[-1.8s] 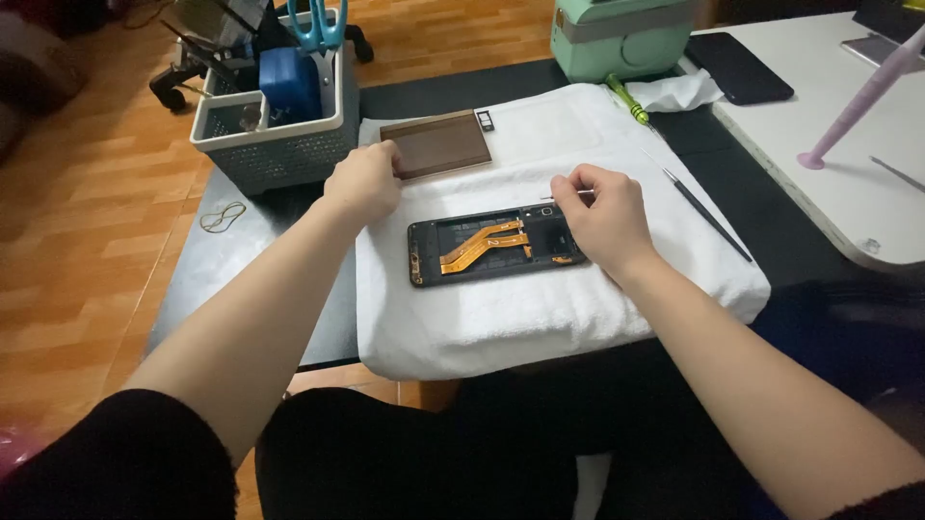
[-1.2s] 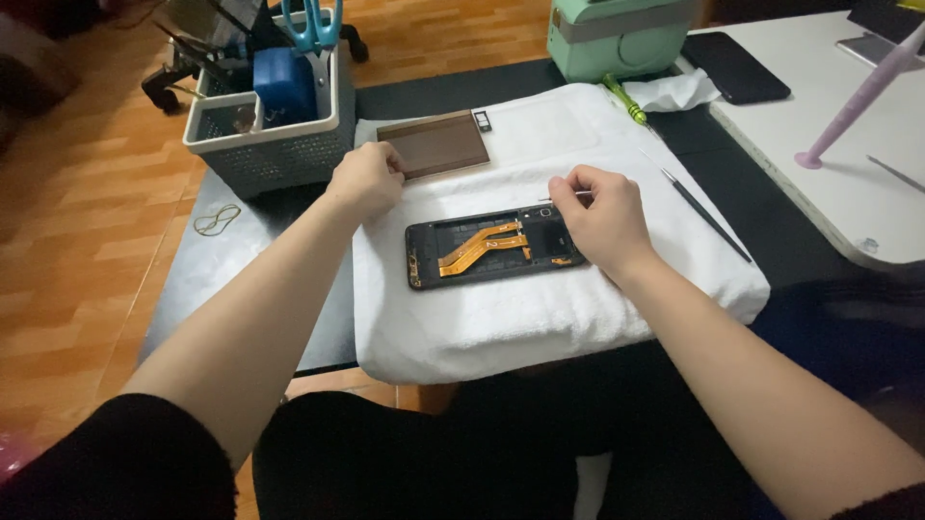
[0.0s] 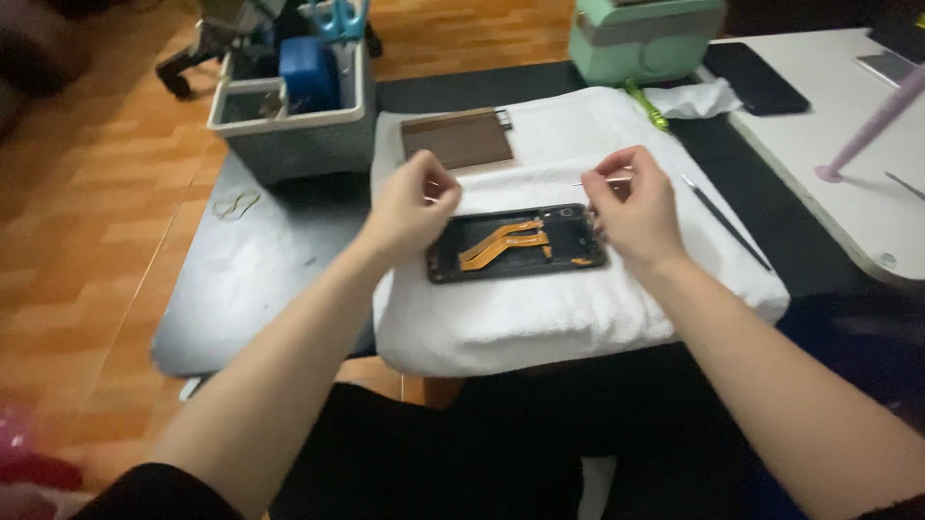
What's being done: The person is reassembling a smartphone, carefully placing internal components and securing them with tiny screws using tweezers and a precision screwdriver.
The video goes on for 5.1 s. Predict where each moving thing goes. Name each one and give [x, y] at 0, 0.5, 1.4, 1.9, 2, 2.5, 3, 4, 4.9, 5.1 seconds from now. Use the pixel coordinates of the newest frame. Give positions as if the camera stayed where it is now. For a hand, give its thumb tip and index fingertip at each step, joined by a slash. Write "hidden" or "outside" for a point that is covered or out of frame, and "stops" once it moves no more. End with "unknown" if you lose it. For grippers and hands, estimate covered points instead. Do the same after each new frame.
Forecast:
silver precision screwdriver: [608, 181] [472, 166] [457, 174] [454, 169] [453, 169] [476, 184] [568, 170] [540, 184] stops
left hand: [455, 191]/[449, 184] [448, 198]/[434, 183] [433, 195]/[420, 194] [433, 194]/[422, 194] [437, 197]/[425, 187] [462, 221]/[444, 198] [486, 274]/[443, 212] [437, 261]/[423, 212] stops
right hand: [586, 181]/[598, 177] [461, 142]/[459, 171] [445, 161]/[452, 182] [442, 151]/[452, 181] [439, 147]/[446, 180] [454, 160]/[465, 192] [542, 157]/[558, 180] [523, 170]/[544, 193] stops

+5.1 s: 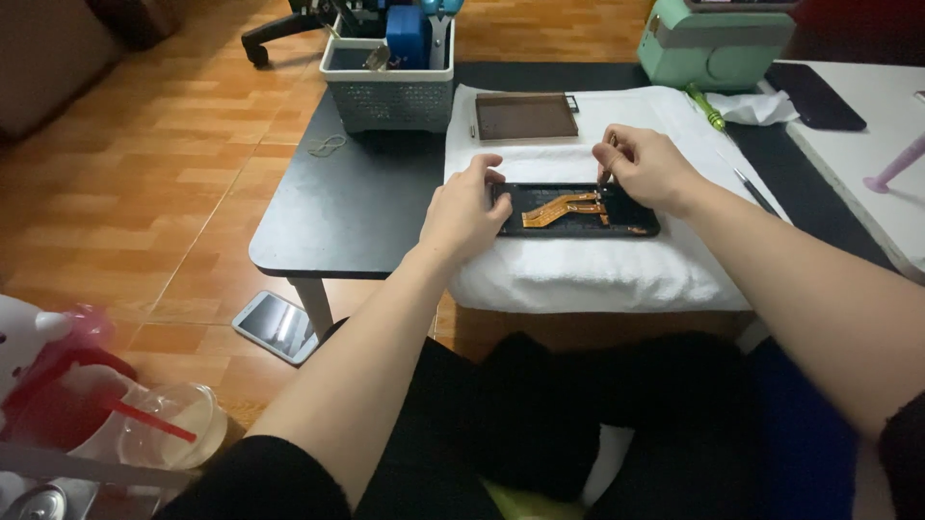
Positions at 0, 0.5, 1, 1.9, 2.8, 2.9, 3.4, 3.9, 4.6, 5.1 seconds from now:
silver precision screwdriver: [604, 162] [609, 164] [608, 165] [609, 167] [612, 170] [610, 170] [609, 178] [606, 179] stops
left hand: [505, 203]/[497, 163] [508, 203]/[498, 163] [507, 204]/[497, 163] [506, 203]/[498, 165] [560, 236]/[514, 183] stops
right hand: [589, 142]/[601, 170] [591, 143]/[604, 168] [593, 143]/[607, 171] [592, 146]/[605, 171] [600, 152]/[619, 187] [596, 151]/[620, 192] [607, 159]/[617, 170] [611, 177]/[610, 180] [610, 175]/[608, 181] [591, 172]/[630, 186]

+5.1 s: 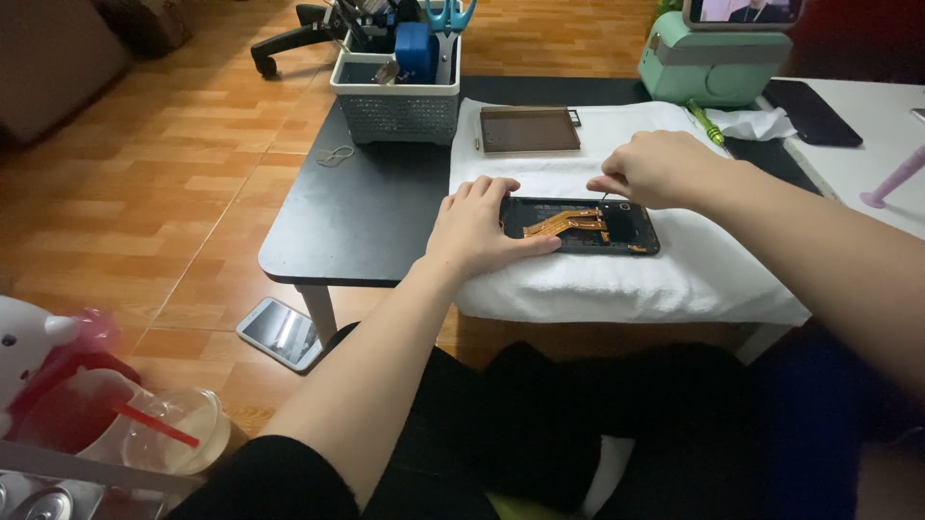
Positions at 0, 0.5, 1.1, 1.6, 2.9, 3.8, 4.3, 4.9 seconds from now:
silver precision screwdriver: [606, 192] [604, 191] [606, 192] [607, 192] [604, 192] [602, 194] [633, 191] [674, 188]
left hand: [561, 244]/[516, 187] [562, 246]/[515, 187] [560, 245]/[514, 187] [560, 244]/[516, 199] [560, 245]/[518, 201] [561, 245]/[514, 196] [565, 245]/[511, 189] [496, 159]/[496, 149]
right hand: [595, 182]/[632, 196] [608, 183]/[615, 176] [611, 186]/[619, 180] [603, 171]/[622, 176] [597, 188]/[617, 190] [600, 189]/[614, 181] [599, 185]/[618, 190] [656, 176]/[654, 187]

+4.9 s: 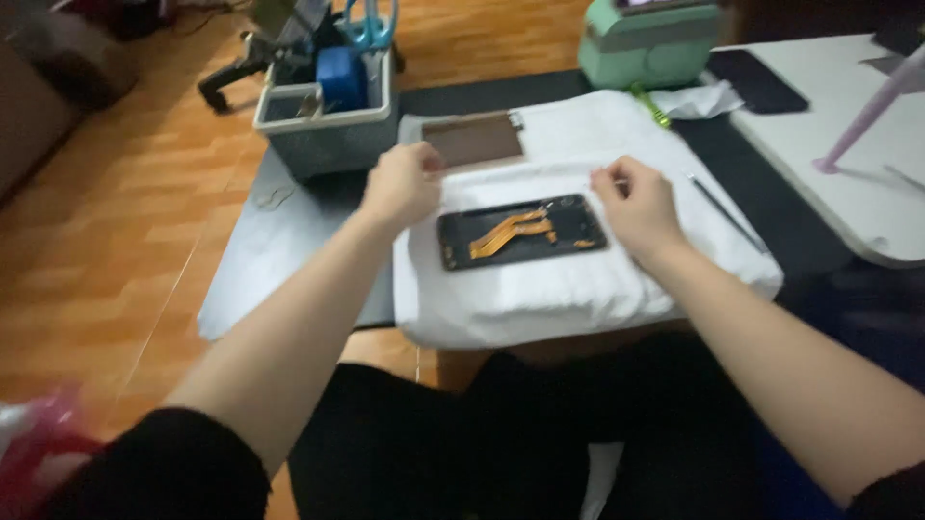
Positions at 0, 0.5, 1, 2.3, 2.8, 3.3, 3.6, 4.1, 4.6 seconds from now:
silver precision screwdriver: [619, 183] [617, 185] [624, 181] [529, 162] [536, 164] [536, 164] [533, 165] [538, 163] [547, 167]
left hand: [439, 177]/[438, 167] [437, 155]/[438, 141] [449, 153]/[448, 134] [492, 171]/[486, 160] [508, 174]/[491, 168] [505, 175]/[489, 172] [506, 179]/[490, 178] [512, 178]/[495, 180] [523, 186]/[504, 179]
right hand: [599, 174]/[600, 185] [594, 181]/[603, 185] [601, 184]/[612, 169] [524, 144]/[520, 165] [531, 147]/[531, 163] [530, 145]/[529, 162] [526, 147]/[526, 167] [533, 139]/[533, 167] [534, 145]/[537, 175]

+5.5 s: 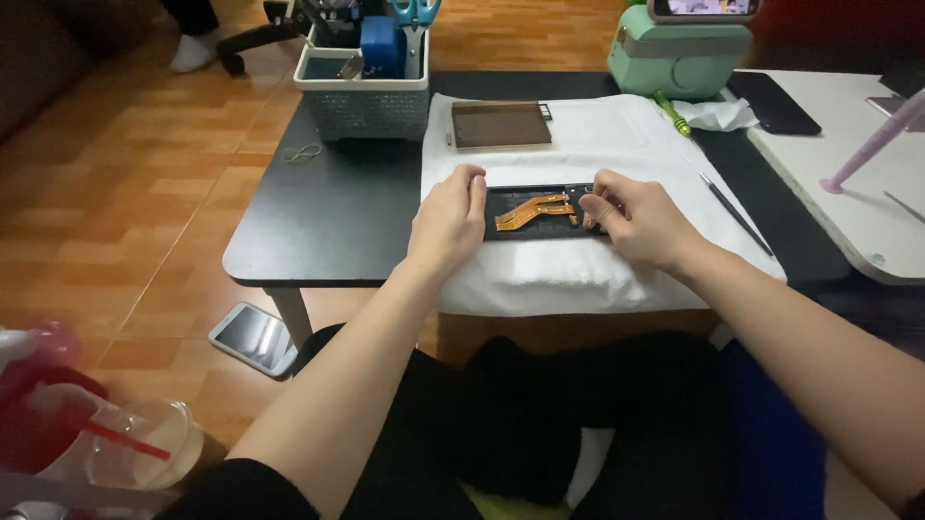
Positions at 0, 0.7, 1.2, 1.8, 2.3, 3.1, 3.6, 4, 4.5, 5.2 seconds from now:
right hand: [581, 199]/[596, 214] [573, 197]/[590, 217] [573, 199]/[597, 219] [579, 205]/[597, 219] [573, 192]/[598, 218] [569, 194]/[619, 227] [593, 222]/[604, 216] [576, 207]/[615, 226] [577, 214]/[600, 214] [582, 217]/[594, 211]

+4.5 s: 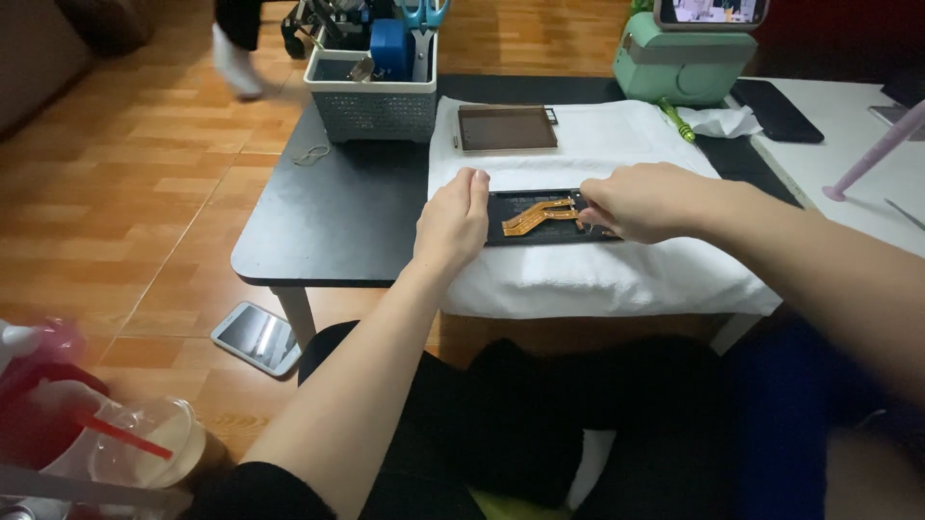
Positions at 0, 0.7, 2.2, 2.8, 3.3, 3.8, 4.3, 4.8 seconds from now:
silver precision screwdriver: [594, 222] [593, 223] [647, 195] [648, 195] [650, 196] [649, 195] [643, 171] [527, 179]
left hand: [478, 171]/[486, 181] [480, 169]/[486, 182] [467, 154]/[465, 148] [466, 152]/[468, 143] [469, 153]/[463, 150] [466, 149]/[462, 144] [487, 159]/[483, 154] [496, 212]/[493, 185]
right hand: [584, 214]/[607, 215] [590, 218]/[601, 212] [628, 193]/[631, 198] [628, 193]/[632, 199] [629, 191]/[635, 205] [627, 194]/[632, 200] [617, 174]/[630, 173] [498, 162]/[510, 190]

